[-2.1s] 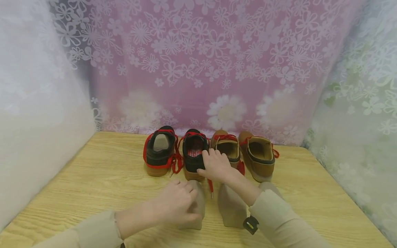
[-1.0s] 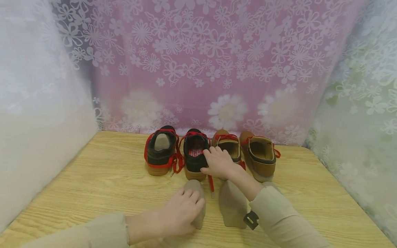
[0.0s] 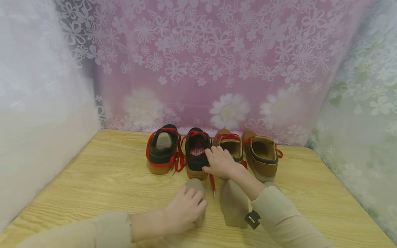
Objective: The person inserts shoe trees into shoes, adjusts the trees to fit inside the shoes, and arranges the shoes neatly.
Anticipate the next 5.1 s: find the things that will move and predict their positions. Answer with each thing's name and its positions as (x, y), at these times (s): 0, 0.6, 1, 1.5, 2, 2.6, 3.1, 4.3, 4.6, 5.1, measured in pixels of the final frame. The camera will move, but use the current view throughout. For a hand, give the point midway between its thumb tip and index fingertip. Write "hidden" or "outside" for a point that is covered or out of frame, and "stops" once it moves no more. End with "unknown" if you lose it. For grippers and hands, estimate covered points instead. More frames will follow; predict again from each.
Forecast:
beige foam shoe tree: (196, 203) (194, 201) (192, 198) (190, 194) (187, 187) (185, 170) (188, 159) (191, 153) (193, 150) (196, 150)
left hand: (202, 213) (193, 207) (192, 203) (190, 199) (188, 192) (183, 174) (186, 162) (191, 152) (192, 150) (196, 147)

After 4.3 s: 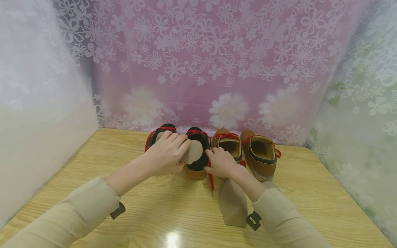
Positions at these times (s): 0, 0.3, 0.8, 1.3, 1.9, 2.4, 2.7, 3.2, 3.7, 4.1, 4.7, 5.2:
beige foam shoe tree: (190, 152) (192, 150) (195, 149) (197, 147) (199, 145) (199, 144) (200, 144) (200, 147) (201, 148) stops
left hand: (190, 151) (191, 149) (195, 147) (197, 145) (197, 143) (199, 141) (201, 141) (200, 143) (202, 146) stops

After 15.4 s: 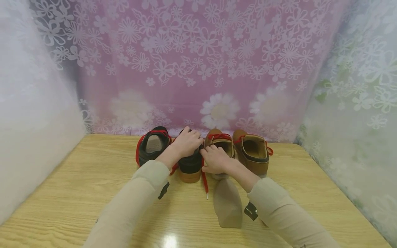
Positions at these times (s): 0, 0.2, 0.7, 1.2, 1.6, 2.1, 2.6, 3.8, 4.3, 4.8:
left hand: (203, 144) (203, 144) (204, 144) (204, 143) (202, 144) (200, 143) (201, 149) (225, 167) stops
right hand: (206, 162) (206, 162) (206, 162) (206, 162) (206, 162) (206, 163) (210, 170) (231, 192) (234, 195) (234, 196)

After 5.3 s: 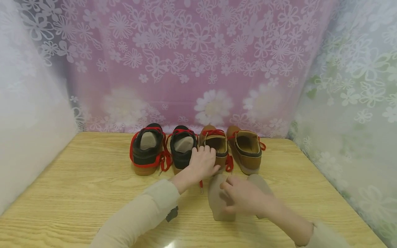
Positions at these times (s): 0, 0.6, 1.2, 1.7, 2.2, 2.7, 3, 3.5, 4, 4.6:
beige foam shoe tree: (221, 198) (220, 198) (220, 198) (219, 197) (222, 197) (225, 192) (226, 190) (226, 188) (223, 184) (222, 185)
right hand: (227, 199) (227, 210) (230, 209) (229, 209) (232, 205) (238, 198) (239, 193) (240, 190) (232, 187) (227, 190)

